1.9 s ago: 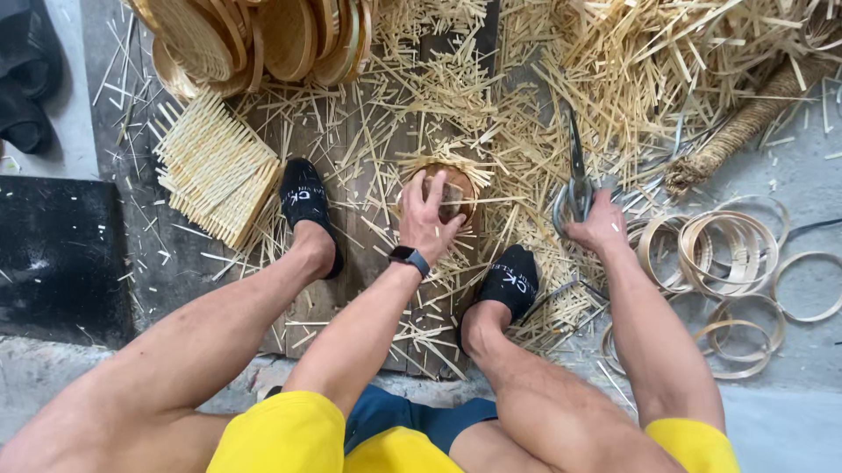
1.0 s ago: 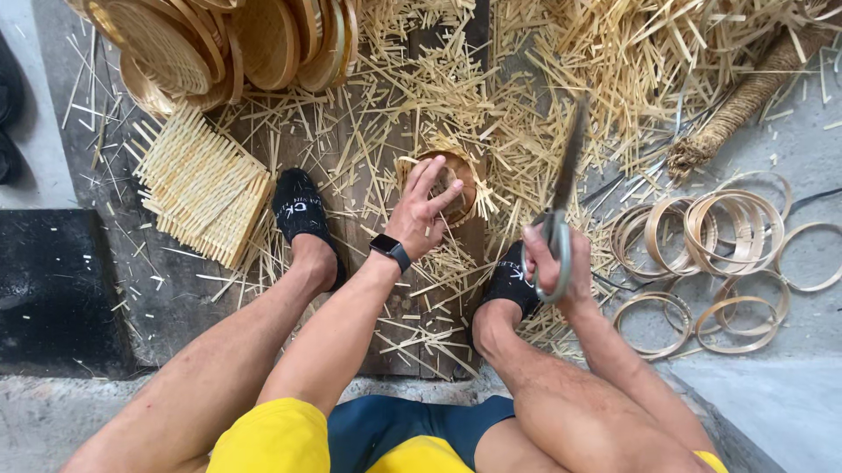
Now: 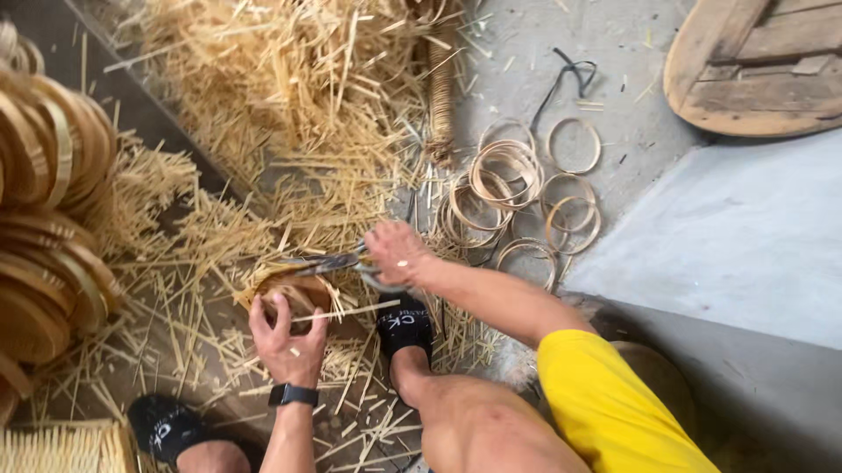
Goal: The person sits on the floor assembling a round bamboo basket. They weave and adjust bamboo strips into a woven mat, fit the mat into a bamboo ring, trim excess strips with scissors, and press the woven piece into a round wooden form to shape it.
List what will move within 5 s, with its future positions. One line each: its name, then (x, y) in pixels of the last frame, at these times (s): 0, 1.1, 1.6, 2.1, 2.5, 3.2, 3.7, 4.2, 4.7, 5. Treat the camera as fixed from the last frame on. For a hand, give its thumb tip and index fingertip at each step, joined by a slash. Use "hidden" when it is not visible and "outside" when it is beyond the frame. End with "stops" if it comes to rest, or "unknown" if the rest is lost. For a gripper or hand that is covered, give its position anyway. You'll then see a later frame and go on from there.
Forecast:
large metal scissors: (349, 263) (341, 240) (331, 244) (339, 244) (331, 244) (333, 231) (366, 192) (358, 190) stops
round wooden form with handle: (292, 300) (287, 290) (290, 279) (293, 284) (295, 286) (287, 284) (298, 286) (325, 295) (316, 289) (317, 279)
small round bamboo basket: (287, 292) (281, 287) (285, 277) (285, 282) (289, 286) (282, 284) (294, 286) (322, 295) (314, 290) (287, 274)
left hand: (319, 313)/(282, 293) (307, 315)/(285, 282) (310, 300)/(308, 282) (304, 301)/(267, 272) (299, 305)/(274, 270) (307, 310)/(299, 273) (253, 275)/(239, 274) (288, 274)/(287, 272) (308, 322)/(311, 315) (280, 297)/(274, 287)
right hand: (368, 262)/(384, 247) (370, 236)/(370, 221) (371, 232)/(365, 213) (365, 235)/(372, 213) (375, 237)/(372, 220) (364, 235)/(374, 209) (392, 216)/(401, 183) (331, 268)/(338, 269) (340, 284)/(348, 286) (323, 271)/(323, 274)

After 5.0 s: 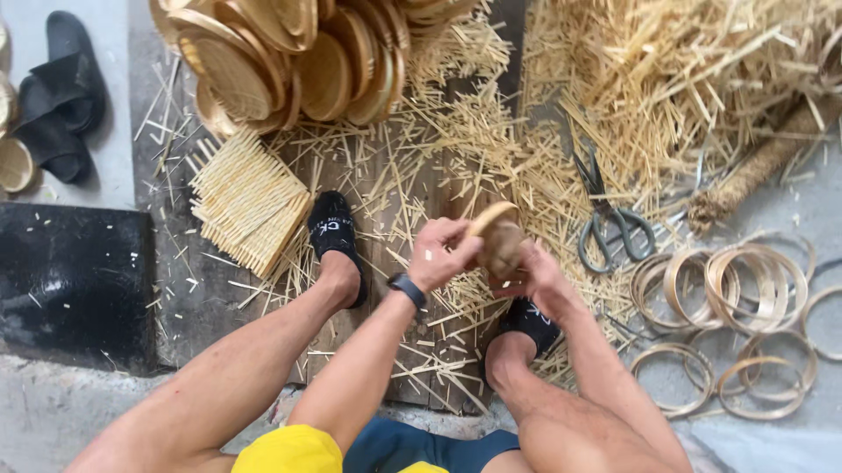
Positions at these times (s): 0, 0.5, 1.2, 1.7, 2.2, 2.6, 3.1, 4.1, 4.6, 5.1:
round wooden form with handle: (500, 246) (531, 245) (479, 227) (479, 224) (479, 225) (478, 226) hidden hidden hidden hidden
small round bamboo basket: (488, 223) (436, 230) hidden hidden hidden hidden hidden hidden hidden hidden
woven bamboo mat: (250, 200) (250, 200) (250, 200) (250, 200) (243, 187) (226, 169) (476, 230) (448, 242) (461, 234) (461, 234)
bamboo ring: hidden hidden hidden hidden hidden hidden hidden hidden (765, 317) (520, 326)
left hand: (472, 237)/(470, 224) (431, 180)/(431, 203) (454, 211)/(453, 204) (258, 212)/(233, 164) (265, 209)/(244, 179) (241, 199)/(234, 199) (452, 276)/(473, 260) (410, 245)/(385, 223) (401, 215)/(380, 190) (496, 263)/(502, 271)
right hand: (517, 247)/(508, 246) (550, 246)/(535, 238) (506, 230)/(495, 219) (499, 239)/(496, 231) (505, 245)/(498, 252) (516, 249)/(512, 251) (516, 235)/(513, 231) (545, 243)/(563, 231) (711, 313)/(717, 309) (528, 294)/(526, 272)

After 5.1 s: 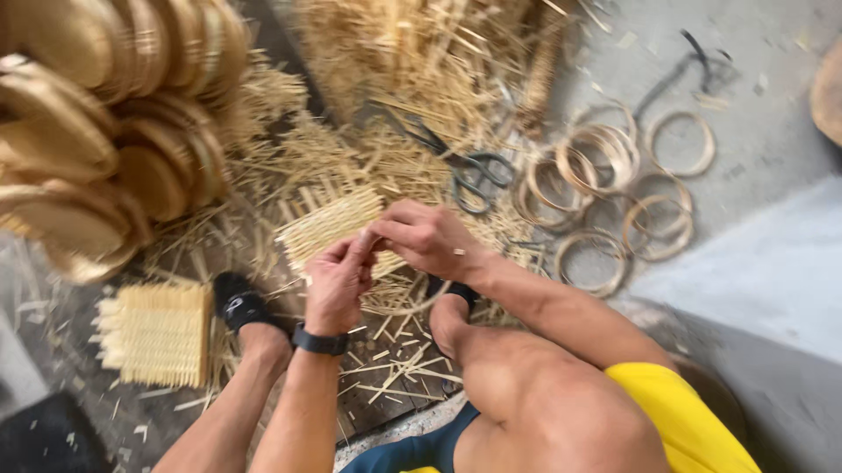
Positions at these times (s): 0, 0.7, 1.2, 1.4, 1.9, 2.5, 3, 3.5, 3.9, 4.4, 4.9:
bamboo ring: (405, 273) (362, 235) (315, 226) (316, 224) (344, 221) (349, 230) (351, 231) (356, 232) (358, 233) (355, 234) (350, 235)
left hand: (362, 235)/(374, 239) (267, 173)/(305, 210) (246, 183)/(270, 207) (257, 187)/(274, 215) (304, 222)/(296, 215) (312, 237)/(305, 234) (316, 236)/(308, 234) (318, 224)/(310, 239) (338, 195)/(335, 187) (342, 190)/(338, 200) (345, 201)/(339, 197)
right hand: (389, 243)/(372, 226) (304, 207)/(308, 200) (293, 152)/(307, 183) (322, 160)/(335, 193) (372, 202)/(377, 196) (377, 208)/(378, 201) (377, 210)/(379, 202) (380, 211)/(382, 203) (365, 266)/(375, 285) (379, 236)/(383, 249) (382, 185)/(394, 196)

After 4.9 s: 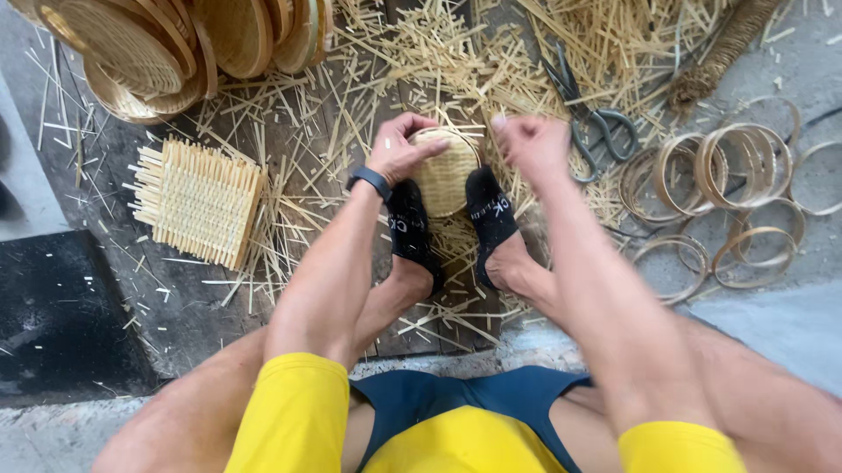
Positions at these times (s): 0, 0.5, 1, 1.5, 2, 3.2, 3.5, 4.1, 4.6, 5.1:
large metal scissors: (579, 112) (579, 112) (581, 128) (498, 169) (522, 151) (510, 137) (514, 133) (513, 135) (526, 137) (528, 139)
round wooden form with handle: hidden (437, 151) (443, 132) (438, 142) (452, 147) (443, 151) (442, 147) (446, 151) (447, 151) (439, 147)
woven bamboo mat: (443, 171) (446, 149) (443, 114) (438, 128) (450, 134) (444, 137) (442, 135) (445, 138) (447, 139) (440, 138)
bamboo ring: (442, 171) (437, 152) (441, 130) (437, 140) (450, 145) (442, 148) stops
left hand: (452, 130)/(442, 121) (436, 207)/(444, 199) (462, 168)/(447, 122) (459, 167)/(434, 136) (464, 174)/(429, 126) (464, 175)/(454, 127) (462, 178)/(460, 128) (468, 174)/(435, 120) (454, 176)/(444, 126) (466, 174)/(452, 129)
right hand: (495, 123)/(501, 139) (601, 155)/(617, 131) (568, 174)/(578, 159) (490, 191)/(500, 211) (536, 176)/(564, 158) (540, 154)/(552, 140) (533, 155)/(554, 138) (541, 149)/(553, 135) (548, 142)/(565, 139) (546, 149)/(563, 133)

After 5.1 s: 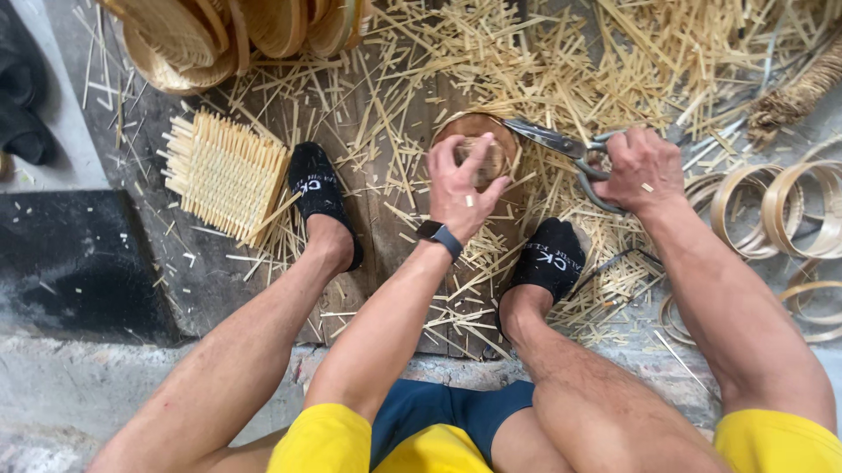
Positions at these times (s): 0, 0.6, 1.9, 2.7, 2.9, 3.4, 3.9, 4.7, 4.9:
large metal scissors: (576, 151) (568, 139) (634, 122) stops
round wooden form with handle: (475, 151) (492, 154) (472, 194) (514, 168) (534, 172) (563, 153) (481, 136) stops
woven bamboo mat: (475, 147) (489, 151) (481, 198) (498, 151) (481, 148) hidden hidden hidden hidden
woven bamboo mat: (225, 175) (225, 175) (225, 175) (225, 175) (225, 175) (225, 175) (225, 175) (225, 175) (173, 147)
bamboo ring: (475, 150) (489, 153) (481, 198) (498, 151) (481, 148) hidden hidden hidden hidden
left hand: (501, 182)/(491, 133) (501, 194)/(522, 159) (447, 193)/(449, 197) (485, 170)/(485, 147) (453, 140)/(454, 128) (383, 32)/(408, 56) (405, 131)/(399, 113) (208, 163)/(197, 149) (122, 137)/(125, 128)
right hand: (595, 162)/(618, 147) (593, 168)/(622, 146) (517, 214)/(514, 215) (505, 185)/(509, 178) (561, 178)/(527, 195) (590, 178)/(550, 161) (512, 158)/(507, 154) (524, 175)/(518, 181) (542, 167)/(532, 174)

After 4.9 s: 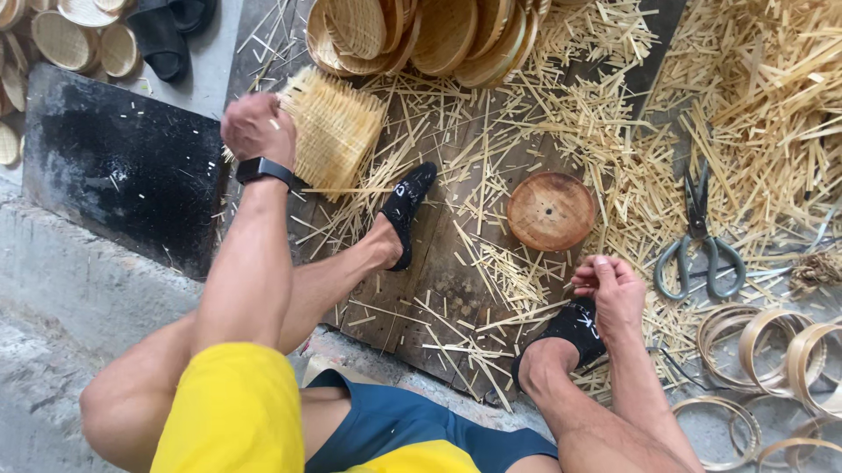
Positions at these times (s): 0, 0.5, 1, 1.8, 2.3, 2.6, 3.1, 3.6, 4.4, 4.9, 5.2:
woven bamboo mat: (322, 125) (558, 218) (530, 232) (564, 243) stops
bamboo ring: hidden hidden hidden (822, 402) (640, 399) (735, 463) (558, 377) (596, 251) (612, 231) (553, 225) (552, 224)
thin bamboo ring: hidden hidden hidden (795, 397) (631, 419) (685, 385) (793, 427) hidden hidden hidden hidden
left hand: (277, 101)/(282, 96) (531, 264)/(539, 231) (488, 226)/(482, 213) (484, 170)/(465, 142) (633, 337)/(640, 345) (665, 320)/(658, 315) (572, 245)/(548, 305) (559, 191)/(557, 222) (569, 144)/(551, 185) (521, 199)/(522, 193) (522, 201)/(517, 190)
right hand: (600, 257)/(588, 260) (582, 242)/(590, 232) (620, 268)/(635, 260) outside (714, 406)/(710, 394) (790, 453)/(811, 449) (558, 313)/(568, 314) (699, 270)/(647, 282) (696, 252)/(677, 245) (598, 227)/(605, 222) (593, 229)/(599, 225)

